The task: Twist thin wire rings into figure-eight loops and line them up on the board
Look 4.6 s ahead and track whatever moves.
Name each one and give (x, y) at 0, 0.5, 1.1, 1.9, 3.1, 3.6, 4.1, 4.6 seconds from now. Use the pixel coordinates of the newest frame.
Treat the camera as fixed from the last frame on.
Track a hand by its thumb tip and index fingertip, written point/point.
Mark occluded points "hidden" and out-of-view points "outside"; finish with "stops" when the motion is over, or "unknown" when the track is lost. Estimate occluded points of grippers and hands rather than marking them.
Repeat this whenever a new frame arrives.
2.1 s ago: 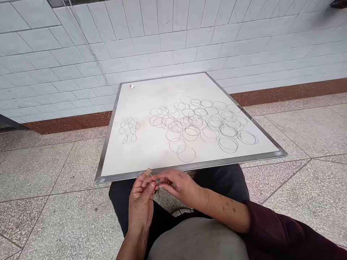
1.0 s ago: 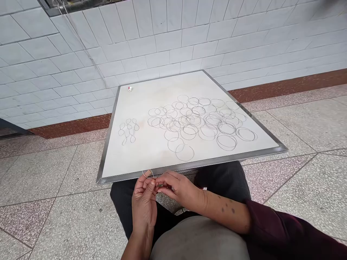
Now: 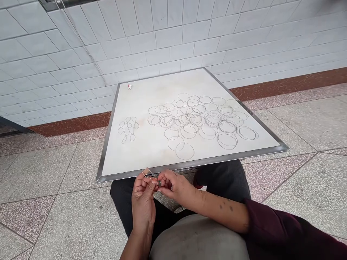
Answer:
right hand: (160, 190)/(159, 184) (161, 185)/(160, 184) (162, 181)/(160, 182) stops

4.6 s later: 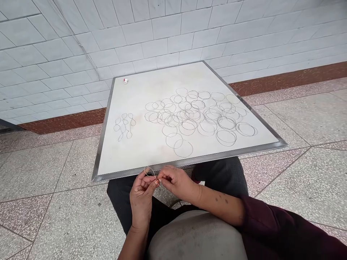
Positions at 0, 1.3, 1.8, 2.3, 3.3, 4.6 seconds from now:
thin wire loop: (152, 174) (152, 178) (155, 177) (158, 176) (158, 179) (155, 177)
left hand: (157, 181)/(148, 169) (157, 180)/(152, 168) (158, 181)/(153, 168) (161, 183)/(158, 172) (161, 183)/(158, 173) (159, 180)/(154, 171)

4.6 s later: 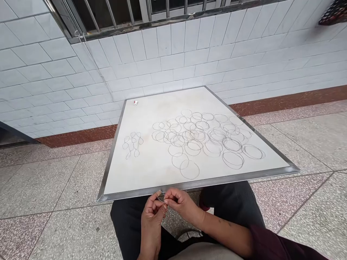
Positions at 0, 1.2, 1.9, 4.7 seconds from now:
thin wire loop: (162, 199) (145, 159) (143, 152) (142, 149)
left hand: (166, 203)/(161, 192) (142, 157)/(140, 150) (140, 153)/(139, 143) unknown
right hand: (164, 201)/(168, 203) (168, 190)/(162, 185) (167, 189)/(163, 187) (204, 180)/(199, 177)

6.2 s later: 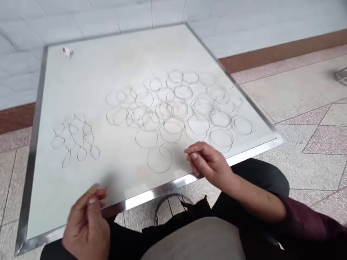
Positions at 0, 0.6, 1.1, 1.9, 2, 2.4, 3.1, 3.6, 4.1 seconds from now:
thin wire loop: (173, 156) (163, 164) (161, 190) (174, 227) (170, 233) (163, 235) (174, 238) (182, 249) (183, 253)
left hand: (104, 193)/(102, 182) (149, 169)/(144, 156) (142, 207)/(142, 193) outside/(162, 238) outside/(159, 244) outside/(158, 249) outside/(158, 230) outside/(158, 229) outside/(161, 225)
right hand: (193, 155)/(187, 153) (184, 152)/(176, 154) (193, 186)/(180, 184) (215, 243)/(196, 226) (213, 252)/(196, 233) (196, 242)/(184, 229) (189, 242)/(174, 234) (184, 237)/(177, 242) (181, 239)/(169, 243)

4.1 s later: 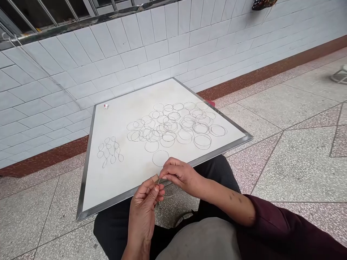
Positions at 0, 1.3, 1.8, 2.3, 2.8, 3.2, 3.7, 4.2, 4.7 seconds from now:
thin wire loop: (166, 185) (163, 177) (160, 179) (158, 183) (160, 184) stops
left hand: (158, 185)/(157, 178) (154, 188)/(147, 173) (155, 188)/(151, 178) (160, 189)/(152, 176) (164, 190)/(157, 177) stops
right hand: (164, 177)/(159, 179) (174, 181)/(170, 181) (169, 186)/(168, 185) (163, 193)/(154, 187) (163, 194)/(156, 192) (163, 190)/(159, 191) (161, 189)/(162, 190) (163, 191)/(161, 192) (159, 191)/(161, 193)

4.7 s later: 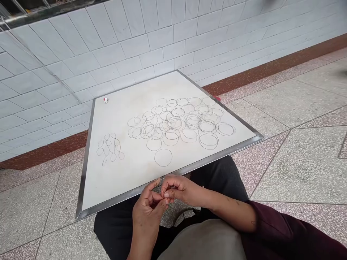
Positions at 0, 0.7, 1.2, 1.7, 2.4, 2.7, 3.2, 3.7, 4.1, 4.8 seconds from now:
thin wire loop: (164, 188) (164, 191) (160, 196) (159, 199) (154, 201) (153, 198) (152, 194) (153, 201) (154, 193) (163, 192)
left hand: (168, 196)/(160, 180) (170, 197)/(160, 181) (171, 205)/(160, 185) (168, 205)/(161, 185) (156, 197)/(146, 184) (156, 197)/(145, 183) (157, 195)/(147, 183) (153, 194)/(141, 182) (160, 196)/(147, 181) (165, 200)/(158, 183)
right hand: (163, 196)/(164, 197) (162, 196)/(165, 198) (159, 204)/(161, 203) (160, 201)/(159, 199) (158, 214)/(161, 199) (162, 206)/(160, 204) (164, 202)/(161, 203) (157, 210)/(161, 207) (159, 198)/(157, 194) (163, 196)/(164, 197)

